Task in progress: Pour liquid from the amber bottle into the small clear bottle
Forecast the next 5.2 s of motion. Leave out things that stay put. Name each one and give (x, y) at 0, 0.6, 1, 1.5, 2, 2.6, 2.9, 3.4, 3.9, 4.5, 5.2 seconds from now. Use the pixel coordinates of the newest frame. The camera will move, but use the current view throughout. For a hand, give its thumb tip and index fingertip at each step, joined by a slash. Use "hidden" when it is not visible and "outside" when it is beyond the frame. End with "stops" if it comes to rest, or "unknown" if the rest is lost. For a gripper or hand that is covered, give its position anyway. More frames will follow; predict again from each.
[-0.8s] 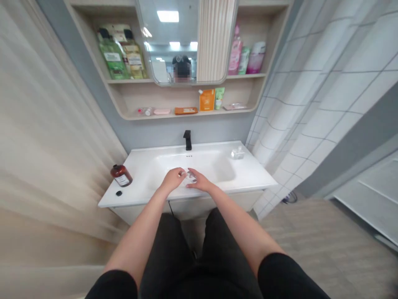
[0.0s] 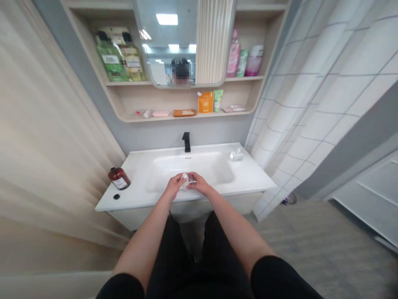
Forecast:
white pump cap with tube: (185, 177) (185, 177) (184, 176) (184, 175) (185, 175) (185, 175) (184, 174) (182, 172) (175, 171) (133, 190) (128, 197)
left hand: (188, 179)/(188, 175) (188, 180)/(185, 176) (188, 178)/(184, 175) (188, 178)/(186, 173) (188, 178)/(186, 174) (188, 179)/(185, 174) (188, 178)/(183, 171) (185, 174)/(184, 169) (180, 172)/(177, 168) (139, 187)/(136, 188) (131, 198)/(129, 193)

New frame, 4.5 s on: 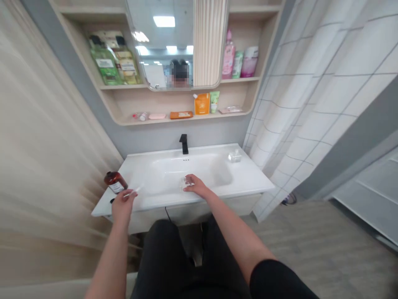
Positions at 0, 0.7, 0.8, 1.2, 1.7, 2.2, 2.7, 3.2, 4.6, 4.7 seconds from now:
amber bottle with white label: (116, 182) (116, 182) (116, 182) (116, 182) (143, 178) (167, 175) (174, 176) (175, 178) (172, 177) (172, 177)
white pump cap with tube: (129, 194) (125, 201) (125, 201) (124, 201) stops
left hand: (136, 192)/(133, 192) (127, 202)/(126, 198) (127, 202)/(126, 198) (121, 186)/(104, 184) unknown

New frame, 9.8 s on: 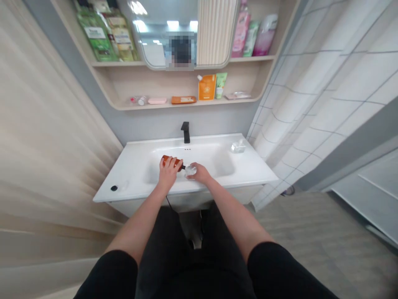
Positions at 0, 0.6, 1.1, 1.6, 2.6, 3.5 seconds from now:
amber bottle with white label: (172, 163) (173, 162) (174, 160) (175, 158) (179, 153) (184, 148)
left hand: (175, 169)/(182, 161) (175, 168)/(183, 160) (176, 166)/(184, 159) (178, 164)/(186, 158) (182, 161)/(190, 155) (187, 157)/(196, 153)
right hand: (188, 178)/(190, 166) (187, 177)/(190, 166) (188, 176)/(190, 165) (188, 175)/(191, 165) (188, 173)/(193, 162) (189, 170)/(195, 160)

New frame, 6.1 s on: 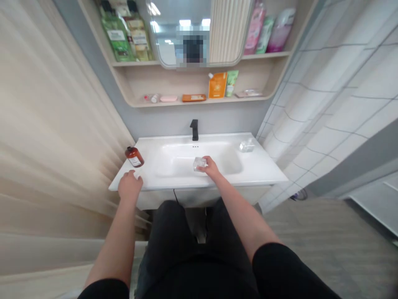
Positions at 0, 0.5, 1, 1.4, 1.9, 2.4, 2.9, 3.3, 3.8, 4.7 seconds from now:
white pump cap with tube: (136, 175) (172, 162) (195, 153) (198, 158) stops
left hand: (140, 178)/(135, 172) (171, 161)/(172, 160) (194, 152)/(191, 154) (199, 160)/(198, 156) (199, 162)/(199, 156) (199, 161)/(198, 156) (197, 163)/(201, 157) stops

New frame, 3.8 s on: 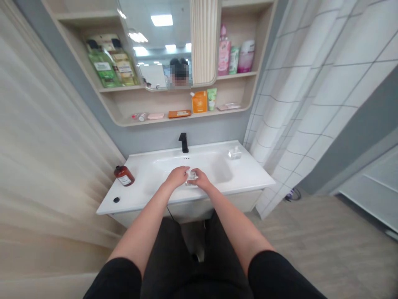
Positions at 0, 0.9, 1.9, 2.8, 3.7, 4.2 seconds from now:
small clear bottle: (192, 179) (192, 178) (192, 178) (191, 179) (212, 167) (243, 162)
white pump cap with tube: (189, 173) (189, 172) (189, 173) (186, 173) (207, 165) (237, 158)
left hand: (186, 173)/(191, 168) (186, 174)/(190, 169) (188, 176)/(192, 167) (189, 175)/(188, 168) (175, 184)/(173, 186) (175, 185)/(173, 188)
right hand: (188, 182)/(191, 173) (188, 181)/(192, 173) (188, 182)/(191, 173) (187, 183)/(191, 173) (208, 167)/(217, 164) (237, 162)/(248, 160)

